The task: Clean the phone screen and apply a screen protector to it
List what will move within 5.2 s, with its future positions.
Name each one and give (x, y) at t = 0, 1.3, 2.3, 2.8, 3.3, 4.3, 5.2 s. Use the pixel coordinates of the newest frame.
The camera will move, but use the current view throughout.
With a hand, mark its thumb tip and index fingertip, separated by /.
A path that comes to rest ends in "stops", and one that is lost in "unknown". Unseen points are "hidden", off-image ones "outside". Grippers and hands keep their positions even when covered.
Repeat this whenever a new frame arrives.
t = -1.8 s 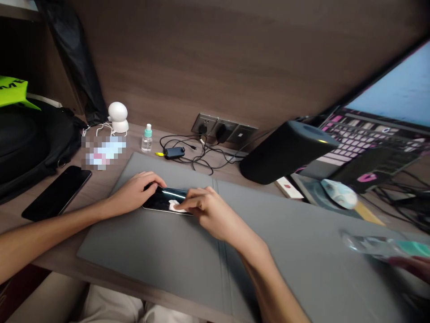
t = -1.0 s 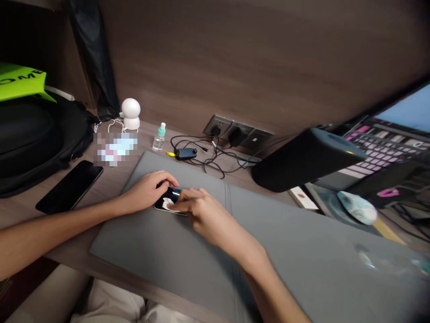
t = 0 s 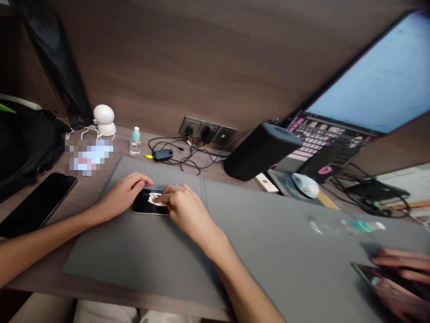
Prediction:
light green iPhone: (155, 202) (145, 202) (167, 197) (148, 181) (152, 185) (152, 196) (151, 195)
small white cleaning wipe: (155, 198) (135, 189) (189, 168) (194, 164) (190, 166) (170, 176) (168, 177)
left hand: (145, 181)/(151, 186) (132, 170)/(141, 169) (157, 205)/(168, 184) (150, 179)/(154, 166) (147, 175)/(168, 185) (149, 183)/(165, 206) (136, 177)/(158, 206)
right hand: (173, 203)/(154, 204) (152, 193)/(138, 194) (198, 174)/(187, 170) (201, 171)/(192, 166) (201, 173)/(189, 171) (181, 191)/(169, 173) (171, 193)/(158, 176)

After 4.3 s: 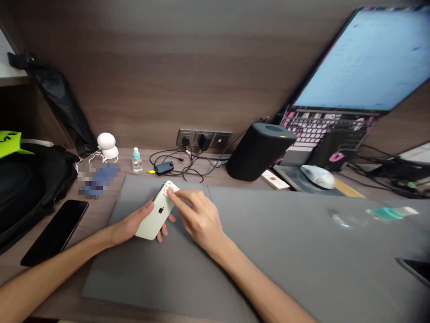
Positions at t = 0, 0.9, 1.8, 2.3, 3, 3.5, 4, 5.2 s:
small white cleaning wipe: (170, 190) (169, 191) (169, 189) (173, 185) (173, 185) (187, 179) (172, 189) (195, 174)
left hand: (153, 199)/(172, 219) (141, 195)/(167, 220) (142, 194)/(166, 219) (151, 196)/(170, 223) (153, 196)/(169, 223) (154, 192)/(172, 220) (152, 198)/(166, 226) (152, 195)/(165, 192)
right hand: (183, 203)/(168, 188) (176, 206)/(161, 192) (177, 205)/(165, 191) (184, 200)/(169, 185) (183, 205)/(171, 186) (199, 195)/(184, 179) (180, 205)/(167, 192) (208, 190)/(193, 174)

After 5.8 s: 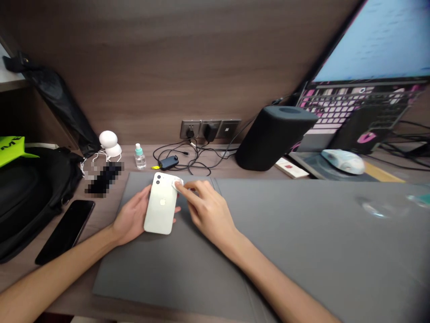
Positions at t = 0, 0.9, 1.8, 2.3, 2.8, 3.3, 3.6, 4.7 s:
light green iPhone: (162, 204) (163, 206) (166, 209) (167, 210) (168, 212) (168, 207) (157, 193) (174, 216)
small white cleaning wipe: (177, 184) (187, 191) (196, 206) (195, 207) (194, 213) (194, 208) (201, 193) (173, 198)
left hand: (149, 187)/(167, 183) (167, 218)/(174, 197) (167, 223)/(175, 207) (168, 225)/(176, 207) (169, 227)/(177, 212) (166, 208)/(177, 205) (149, 187)/(166, 188) (172, 228)/(172, 198)
right hand: (194, 196)/(175, 185) (194, 191)/(187, 184) (190, 187)/(185, 196) (191, 190)/(187, 198) (186, 196)/(184, 202) (190, 184)/(186, 195) (206, 170)/(188, 181) (185, 203)/(178, 208)

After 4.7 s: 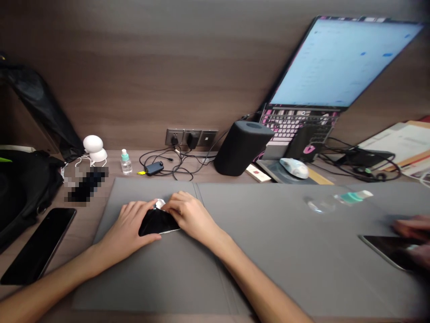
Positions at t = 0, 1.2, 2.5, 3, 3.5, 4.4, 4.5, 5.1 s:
small white cleaning wipe: (159, 204) (176, 192) (176, 192) (175, 191) (161, 211) (132, 216) (131, 218) (129, 234)
left hand: (158, 233)/(158, 203) (152, 228)/(160, 218) (150, 219)/(161, 213) (123, 177)/(130, 183) (132, 201)/(143, 195) (127, 195)/(135, 198) stops
right hand: (170, 208)/(163, 213) (184, 193)/(177, 195) (185, 195)/(177, 197) (184, 191)/(175, 189) (173, 213)/(161, 216) (147, 225)/(129, 220) (145, 226)/(129, 222) (145, 247)/(133, 244)

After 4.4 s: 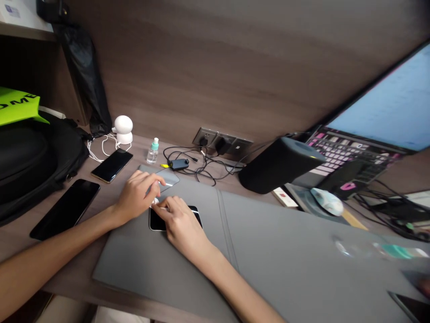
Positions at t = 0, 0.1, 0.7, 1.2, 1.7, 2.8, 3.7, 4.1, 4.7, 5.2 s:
small white cleaning wipe: (154, 203) (153, 204) (149, 219) (151, 225) (157, 218) (166, 206) (163, 223) (171, 217) (177, 201) (178, 213)
right hand: (168, 215)/(151, 206) (166, 216)/(150, 208) (164, 236)/(152, 229) (166, 242)/(156, 237) (171, 229)/(157, 224) (180, 216)/(165, 210) (180, 231)/(165, 232) (188, 221)/(169, 220) (190, 207)/(175, 203) (194, 219)/(179, 219)

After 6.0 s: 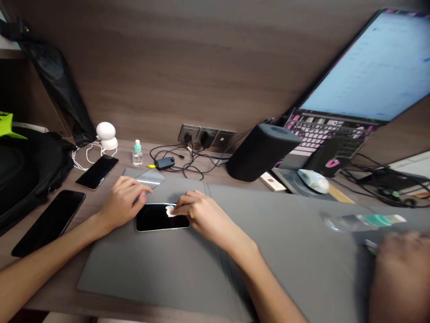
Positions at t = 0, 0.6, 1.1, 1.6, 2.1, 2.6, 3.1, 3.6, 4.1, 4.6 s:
small white cleaning wipe: (171, 211) (175, 207) (176, 220) (183, 222) (180, 204) (182, 200) (184, 208) (187, 217) (190, 227) (204, 192)
left hand: (143, 192)/(151, 194) (143, 191)/(151, 194) (143, 191)/(150, 194) (142, 192)/(149, 195) (142, 191)/(149, 194) (143, 193)/(151, 195) (144, 194)/(152, 196) (142, 188)/(148, 185) (137, 183)/(141, 178) (144, 191)/(142, 177)
right hand: (187, 211)/(170, 215) (192, 209)/(172, 213) (199, 223)/(176, 230) (207, 221)/(179, 227) (203, 206)/(178, 208) (203, 205)/(179, 203) unknown

